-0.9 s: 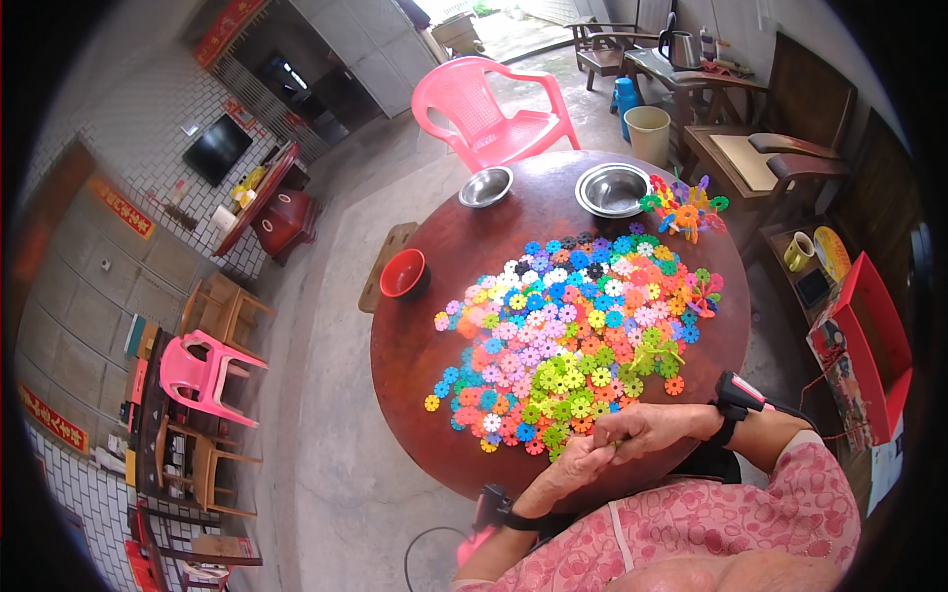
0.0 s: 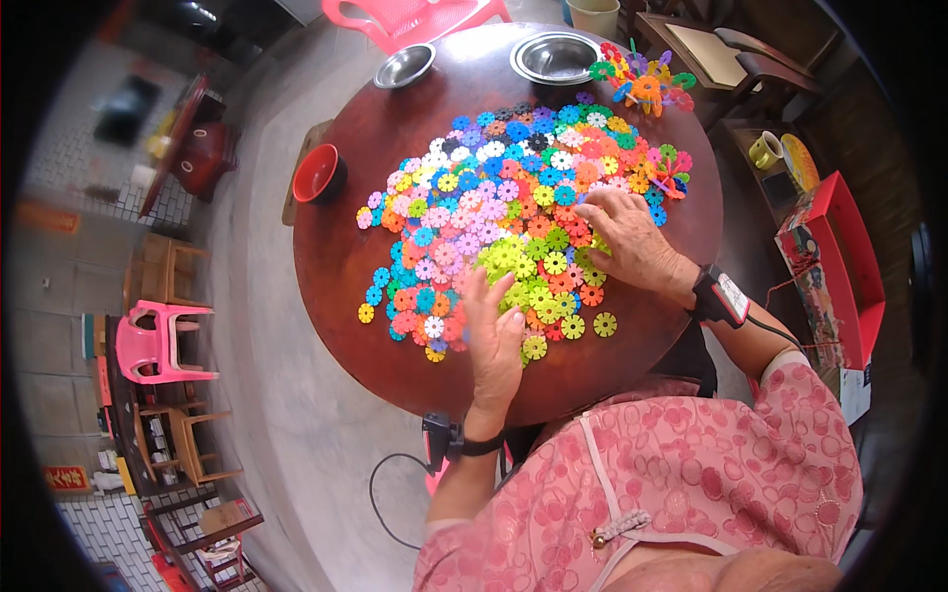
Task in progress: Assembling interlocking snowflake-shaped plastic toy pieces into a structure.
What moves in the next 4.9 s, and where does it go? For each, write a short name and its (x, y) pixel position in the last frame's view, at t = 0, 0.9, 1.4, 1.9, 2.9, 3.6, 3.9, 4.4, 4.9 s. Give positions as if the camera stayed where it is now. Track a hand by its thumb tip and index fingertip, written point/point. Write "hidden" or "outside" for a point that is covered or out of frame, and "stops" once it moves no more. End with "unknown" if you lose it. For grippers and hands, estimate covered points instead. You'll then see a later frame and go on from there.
lime green snowflake pieces: hidden (557, 341) (556, 362) (543, 357) (566, 339) (573, 323) (561, 330) (572, 341) (584, 339)
left hand: (515, 310)/(503, 272) (539, 310)/(560, 314) (560, 327)/(566, 353) (542, 323)/(565, 334) (574, 335)/(573, 342) (564, 320)/(567, 327) (545, 312)/(560, 330) (561, 318)/(572, 346) (575, 328)/(577, 353)
right hand: (593, 246)/(582, 209) (579, 335)/(570, 323) (575, 357)/(570, 345) (596, 336)/(591, 328) (575, 349)/(579, 324) (575, 343)/(570, 308) (576, 330)/(570, 312) (568, 357)/(578, 323) (580, 364)/(583, 334)

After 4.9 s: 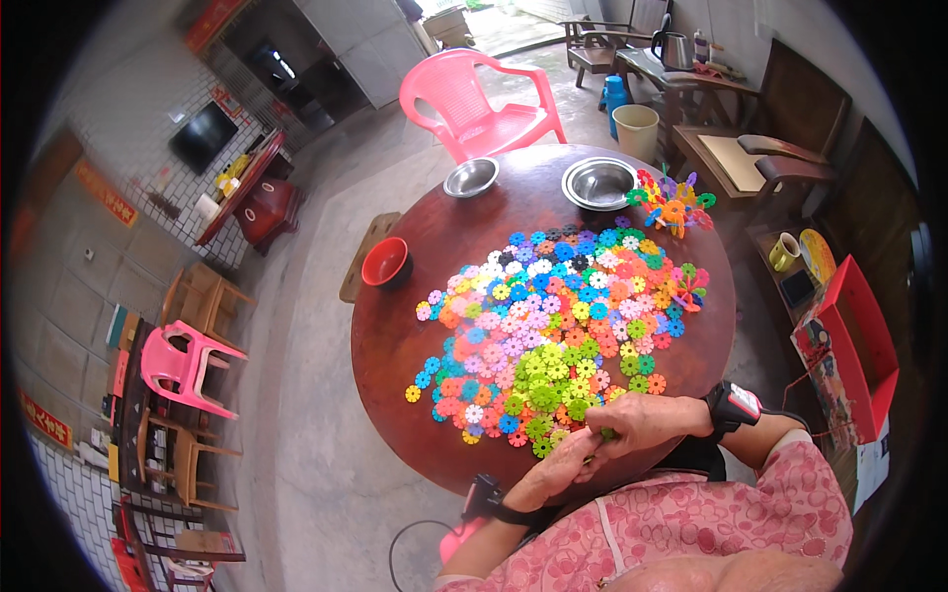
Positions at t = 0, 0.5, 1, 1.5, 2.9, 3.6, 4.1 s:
lime green snowflake pieces: (604, 434) (560, 445) (586, 421) (593, 439) (594, 463) (524, 368) hidden
lime green snowflake piece: hidden (618, 378) (595, 413) hidden (607, 438) hidden hidden
left hand: (598, 425)/(598, 447) (566, 415)/(571, 425) (586, 419)/(591, 416) (597, 441)/(604, 433) (607, 471)/(612, 465) (538, 365)/(535, 351) (621, 436)/(635, 400)
right hand: (599, 454)/(604, 429) (608, 397)/(613, 386) (597, 422)/(599, 410) (598, 440)/(599, 436) (608, 450)/(601, 443) (658, 354)/(639, 308) (622, 383)/(608, 336)

